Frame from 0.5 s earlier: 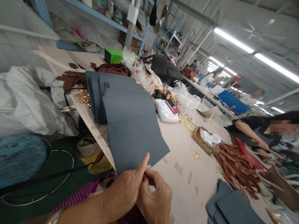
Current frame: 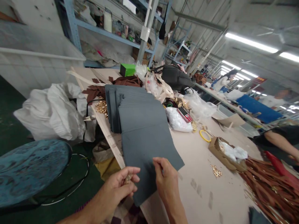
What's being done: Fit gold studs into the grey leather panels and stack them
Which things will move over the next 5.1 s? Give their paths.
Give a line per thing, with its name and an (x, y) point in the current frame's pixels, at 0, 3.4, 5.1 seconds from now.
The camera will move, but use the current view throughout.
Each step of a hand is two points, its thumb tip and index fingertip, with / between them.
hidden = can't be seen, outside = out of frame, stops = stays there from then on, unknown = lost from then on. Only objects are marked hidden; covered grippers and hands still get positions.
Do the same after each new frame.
grey leather panel: (149, 159) (192, 190) outside
handful of gold studs: (128, 179) hidden (168, 215)
left hand: (136, 183)/(139, 174) (160, 214)/(168, 204) (166, 215)/(177, 190)
right hand: (156, 163)/(151, 162) (175, 195)/(170, 199) outside

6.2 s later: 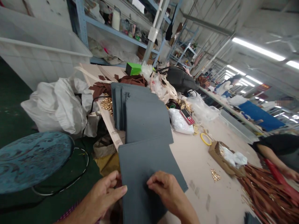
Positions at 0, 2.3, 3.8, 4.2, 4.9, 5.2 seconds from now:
grey leather panel: (149, 177) (185, 188) (194, 192) (197, 204) outside outside
left hand: (128, 184)/(131, 179) (146, 197)/(166, 182) unknown
right hand: (152, 183)/(148, 187) (221, 182)/(217, 182) (161, 181)/(166, 182) (162, 177)/(168, 179) outside outside

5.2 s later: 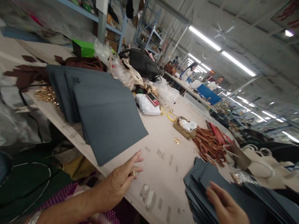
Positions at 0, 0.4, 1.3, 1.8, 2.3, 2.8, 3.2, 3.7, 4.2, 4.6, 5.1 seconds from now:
grey leather panel: (223, 189) (215, 180) stops
grey leather panel: (114, 129) (114, 129) (114, 129) (113, 140) (114, 163) (120, 164) (149, 162) (150, 160) (151, 158) (147, 164) (146, 164)
handful of gold studs: (133, 174) (126, 170) hidden hidden hidden hidden hidden hidden hidden hidden hidden
left hand: (132, 175)/(140, 153) (125, 169)/(134, 148) (112, 160)/(122, 140) (87, 168)/(89, 167) (102, 168)/(104, 174) (105, 170)/(112, 167) (121, 174)/(138, 159) unknown
right hand: (209, 194)/(210, 188) (130, 172)/(123, 167) (117, 157)/(112, 156) (120, 148)/(114, 152) (114, 162)/(114, 166) (116, 161)/(121, 162) unknown

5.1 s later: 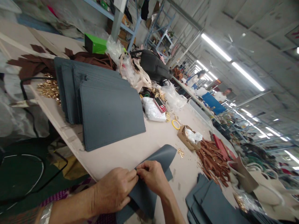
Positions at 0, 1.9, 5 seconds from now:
grey leather panel: (149, 182) hidden (234, 217)
left hand: (128, 197)/(137, 184) (127, 196)/(141, 170) unknown

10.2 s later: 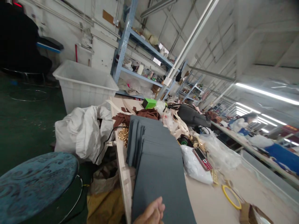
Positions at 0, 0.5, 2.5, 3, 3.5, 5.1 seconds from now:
grey leather panel: (161, 190) (161, 190) outside outside outside outside

